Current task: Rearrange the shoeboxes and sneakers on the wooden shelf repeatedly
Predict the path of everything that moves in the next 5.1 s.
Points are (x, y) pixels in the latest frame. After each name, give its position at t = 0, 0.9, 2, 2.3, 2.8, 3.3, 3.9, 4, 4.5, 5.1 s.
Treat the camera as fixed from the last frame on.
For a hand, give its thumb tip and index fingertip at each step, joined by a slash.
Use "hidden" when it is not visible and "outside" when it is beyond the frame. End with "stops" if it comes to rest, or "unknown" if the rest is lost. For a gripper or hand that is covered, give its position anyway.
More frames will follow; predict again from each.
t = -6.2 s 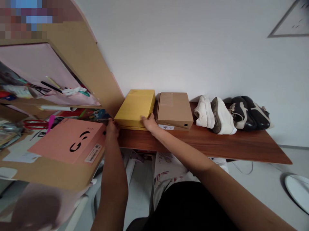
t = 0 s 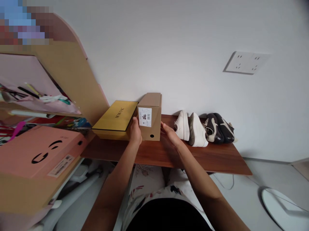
brown cardboard shoebox: (150, 116) (158, 118) (156, 116) (155, 119) (153, 121) stops
white sneaker: (197, 130) (197, 130) (197, 130) (197, 130) (197, 130) (197, 130) (196, 129) (197, 129) (198, 127) (193, 125)
left hand: (134, 116)/(142, 114) (148, 125)/(149, 121) (139, 121)/(137, 116) (140, 123)/(138, 119) (139, 124)/(138, 120) (146, 122)/(140, 115) (184, 136)/(175, 129) (185, 135)/(178, 130) (188, 138)/(185, 130) (183, 138)/(183, 131)
right hand: (163, 123)/(158, 122) (172, 123)/(161, 125) unknown

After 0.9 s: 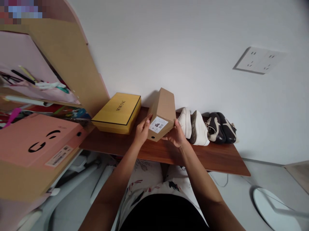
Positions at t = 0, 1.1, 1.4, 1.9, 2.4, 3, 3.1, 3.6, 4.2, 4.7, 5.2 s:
brown cardboard shoebox: (161, 114) (158, 111) (157, 114) (155, 117) stops
white sneaker: (199, 129) (199, 129) (199, 129) (199, 129) (199, 129) (198, 128) (198, 128) (200, 125) (195, 123) stops
left hand: (150, 121)/(151, 117) (141, 116)/(139, 111) (141, 118)/(140, 113) (141, 119)/(139, 115) (148, 117)/(142, 109) (186, 133)/(176, 126) (186, 133)/(180, 128) (189, 136)/(187, 128) (184, 136)/(185, 129) (185, 136)/(184, 128) (221, 141)/(213, 131)

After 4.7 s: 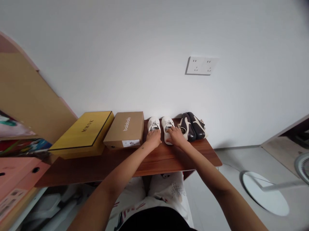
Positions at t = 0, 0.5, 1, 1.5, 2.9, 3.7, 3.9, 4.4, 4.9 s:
yellow shoebox: (84, 133) (84, 133) (84, 133) (84, 133) (82, 133) (91, 134) stops
left hand: (160, 142)/(159, 135) (192, 140)/(185, 132) (193, 138)/(190, 133) unknown

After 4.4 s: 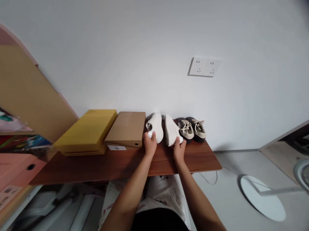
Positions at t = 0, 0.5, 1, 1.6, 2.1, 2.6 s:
left hand: (154, 133)/(152, 132) (157, 144)/(150, 135) (139, 141)/(138, 131) (188, 128)/(187, 129) (183, 151)/(177, 141) (109, 171)/(108, 162)
right hand: (178, 138)/(178, 138) (193, 148)/(196, 144) (205, 149)/(210, 147) (210, 134)/(211, 134) (211, 136)/(212, 135) (201, 149)/(206, 145)

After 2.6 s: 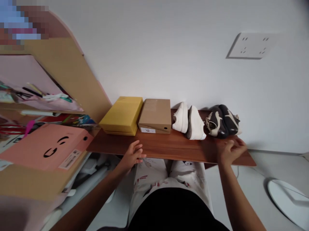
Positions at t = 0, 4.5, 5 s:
yellow shoebox: (122, 116) (121, 112) (118, 104)
left hand: (143, 148)/(140, 142) (110, 123)/(113, 123) (100, 115)/(104, 114)
right hand: (233, 142)/(239, 139) (123, 116)/(129, 108) (120, 111)/(125, 111)

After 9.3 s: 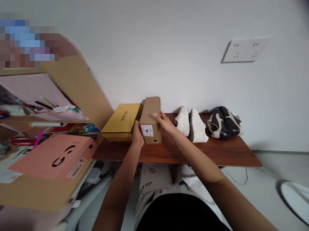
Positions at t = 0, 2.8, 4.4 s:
white sneaker: (197, 126) hidden (190, 121)
left hand: (137, 121)/(144, 120) (189, 131)/(178, 122) (185, 133)/(184, 127)

